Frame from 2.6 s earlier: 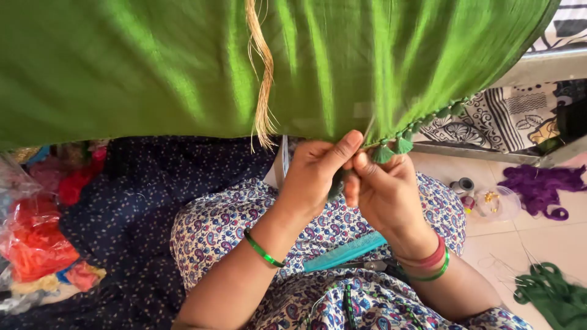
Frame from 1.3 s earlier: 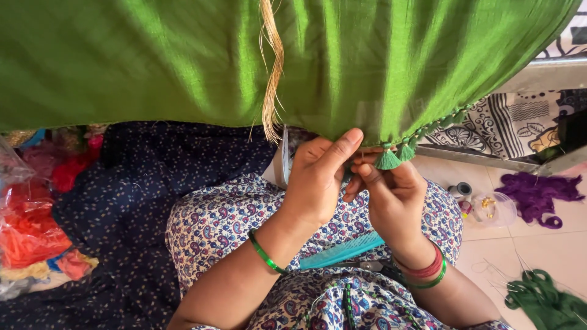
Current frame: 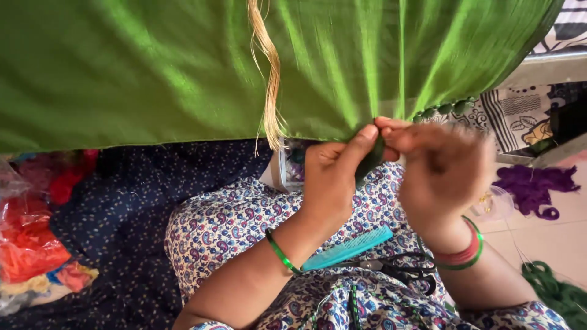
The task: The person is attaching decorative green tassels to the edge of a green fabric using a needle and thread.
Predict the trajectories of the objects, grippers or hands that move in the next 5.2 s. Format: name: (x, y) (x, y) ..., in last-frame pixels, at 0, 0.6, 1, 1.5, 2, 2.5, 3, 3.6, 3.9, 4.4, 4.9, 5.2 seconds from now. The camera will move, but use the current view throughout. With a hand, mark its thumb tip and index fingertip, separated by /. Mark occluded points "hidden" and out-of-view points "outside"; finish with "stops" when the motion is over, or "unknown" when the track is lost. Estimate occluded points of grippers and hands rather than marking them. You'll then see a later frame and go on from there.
turquoise comb: (348, 249) (348, 249) (348, 249) (348, 249) (348, 249) (348, 249) (338, 258) (553, 244) (483, 224) (460, 215) (470, 192) (444, 191)
green thread bundle: (370, 158) (367, 166) (370, 157) (370, 149) (334, 185) (305, 214) (358, 180) (481, 226) (451, 227) (439, 224) (424, 214) (419, 215)
green fabric with tassels: (303, 69) (301, 64) (300, 74) (275, 73) (308, 83) stops
sewing needle: hidden (398, 131) (456, 92) hidden hidden hidden hidden hidden hidden hidden hidden hidden
left hand: (367, 130)/(384, 148) (363, 132)/(382, 147) (367, 130)/(391, 143) (367, 126)/(386, 136) (344, 150)/(347, 139) (378, 224)/(382, 215) (385, 173)/(385, 170) (439, 230)/(443, 229) (416, 240)/(418, 244) (398, 230)/(399, 234) (383, 223)/(384, 226) (386, 227)/(387, 231)
right hand: (400, 133)/(420, 138) (425, 113)/(435, 110) (498, 75)/(494, 79) unknown

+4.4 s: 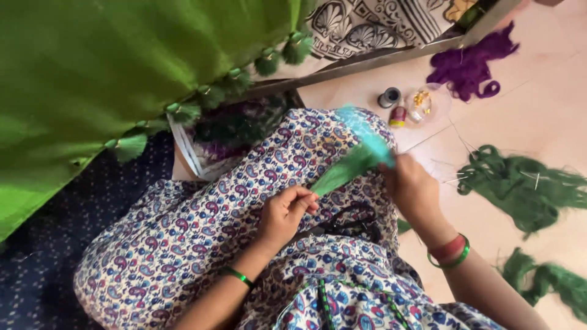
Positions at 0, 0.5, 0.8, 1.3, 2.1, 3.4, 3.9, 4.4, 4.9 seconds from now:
turquoise comb: (371, 142) (373, 115) (349, 125) (356, 123) (327, 150) (344, 142) (373, 119) (312, 236) (178, 305)
green thread bundle: (347, 169) (329, 164) (324, 167) (324, 168) (327, 166) (321, 169) (320, 168) (75, 223) (233, 264)
left hand: (309, 193)/(313, 195) (292, 192)/(295, 194) (296, 196)/(300, 197) (293, 196)/(296, 198) (288, 195)/(292, 195) (290, 200)/(292, 201) (279, 199)/(283, 200) (167, 203)/(163, 207) (241, 241)/(233, 214)
right hand: (394, 159)/(405, 142) (383, 149)/(390, 139) (372, 150)/(378, 139) (375, 160)/(375, 149) (374, 169)/(369, 160) (385, 156)/(384, 145) (383, 155)/(384, 138) (359, 209)/(348, 195) (213, 227)/(205, 229)

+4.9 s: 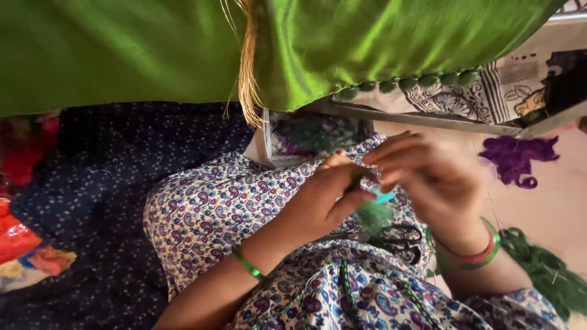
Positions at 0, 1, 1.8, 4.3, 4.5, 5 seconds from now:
green thread bundle: (371, 209) (317, 155) hidden (441, 176) (355, 175) (347, 141)
green fabric with tassels: (280, 50) (285, 58) (289, 54) (288, 57) (291, 56) (286, 48)
left hand: (368, 200)/(367, 178) (351, 145)/(358, 149) (341, 138)/(346, 158) (343, 139)/(346, 127) (353, 131)/(358, 121) (342, 137)/(348, 133)
right hand: (390, 169)/(389, 166) (358, 141)/(353, 149) (378, 162)/(398, 152) (568, 262)/(540, 275) (388, 211)/(369, 227) (359, 119)/(349, 130)

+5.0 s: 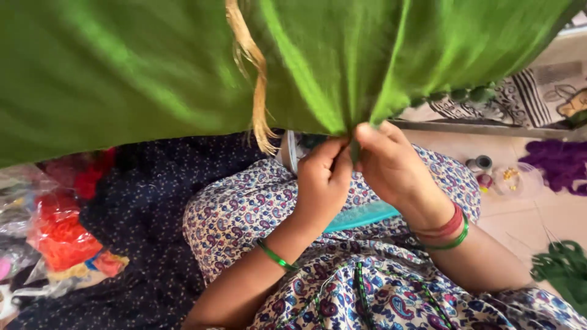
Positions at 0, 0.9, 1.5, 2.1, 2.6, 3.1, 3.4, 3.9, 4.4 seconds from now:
black-handled scissors: (396, 240) (396, 240) (396, 240) (396, 240) (402, 242) (491, 234) (496, 196) (474, 174) (454, 214)
green thread bundle: (355, 151) (348, 171) (332, 167) (348, 153) (344, 155) (335, 157) (340, 159) (329, 164) (306, 173)
green fabric with tassels: (298, 64) (301, 72) (295, 73) (291, 73) (285, 80) (284, 78) (288, 79) (284, 79) (283, 72)
left hand: (349, 148)/(356, 143) (358, 136)/(366, 139) (353, 122)/(365, 121) (367, 131)/(368, 113) (359, 133)/(360, 129) (359, 139)/(350, 138) (360, 141)/(342, 148) (356, 147)/(347, 141) (345, 132)/(342, 131)
right hand: (366, 129)/(357, 140) (384, 179)/(381, 164) unknown

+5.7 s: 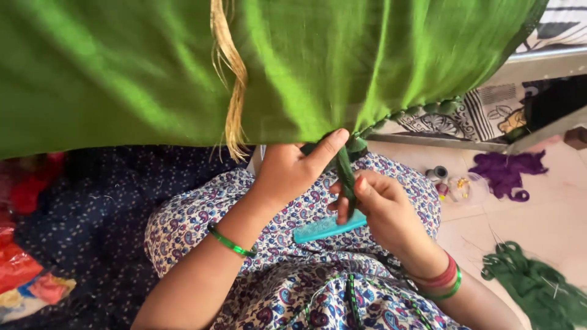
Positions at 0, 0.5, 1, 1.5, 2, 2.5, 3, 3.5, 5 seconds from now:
turquoise comb: (328, 228) (328, 228) (328, 228) (328, 228) (343, 215) (373, 154) (402, 168) (386, 149) (407, 144)
green thread bundle: (345, 174) (354, 175) (337, 162) (325, 150) (327, 157) (323, 152) (323, 158) (317, 145) (323, 162)
green fabric with tassels: (284, 69) (289, 72) (289, 66) (288, 78) (279, 94) (282, 81) (276, 65) (276, 69) (275, 73)
left hand: (343, 136)/(341, 134) (341, 151)/(345, 149) (336, 156)/(350, 161) (326, 142)/(326, 134) (337, 127)/(341, 125) (335, 121)/(340, 129) (324, 124)/(331, 124) (323, 125)/(327, 128) (325, 127)/(328, 129)
right hand: (361, 180)/(335, 187) (355, 195)/(358, 204) (328, 202)/(338, 203) (344, 135)/(338, 141) (344, 233)/(327, 224) (393, 164)/(394, 153) (380, 158)/(354, 163) (375, 148)/(350, 145) (376, 145)/(354, 139)

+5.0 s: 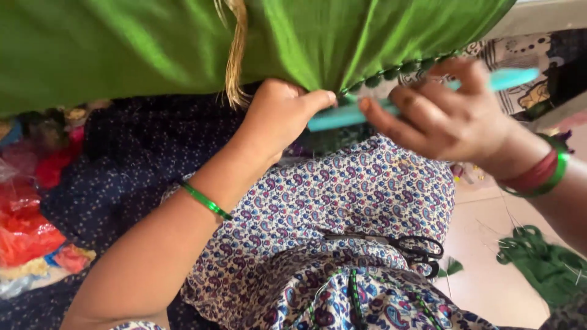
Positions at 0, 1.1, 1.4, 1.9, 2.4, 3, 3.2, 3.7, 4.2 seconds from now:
turquoise comb: (422, 99) (499, 102) (495, 134) (464, 156) (441, 108) (342, 227) (334, 226) stops
green thread bundle: (328, 139) (345, 136) (348, 133) (337, 152) (324, 160) (333, 137) (329, 157) (339, 151) (308, 160)
green fabric with tassels: (280, 41) (298, 35) (296, 37) (284, 35) (283, 34) (284, 29) (284, 29) (297, 43) (272, 65)
left hand: (332, 101)/(335, 104) (340, 112)/(343, 118) (341, 113)/(344, 118) (338, 113)/(343, 120) (332, 108)/(338, 114) (337, 128)/(343, 126) (337, 133)/(343, 130) (346, 121)/(346, 125) (342, 102)/(339, 114)
right hand: (386, 120)/(362, 112) (472, 114)/(503, 103) (471, 120)/(509, 113) (478, 149)/(495, 132) (397, 119)/(367, 101) (337, 235)/(327, 215) (359, 145)/(353, 129) (351, 134)/(341, 144) (411, 270)/(396, 249)

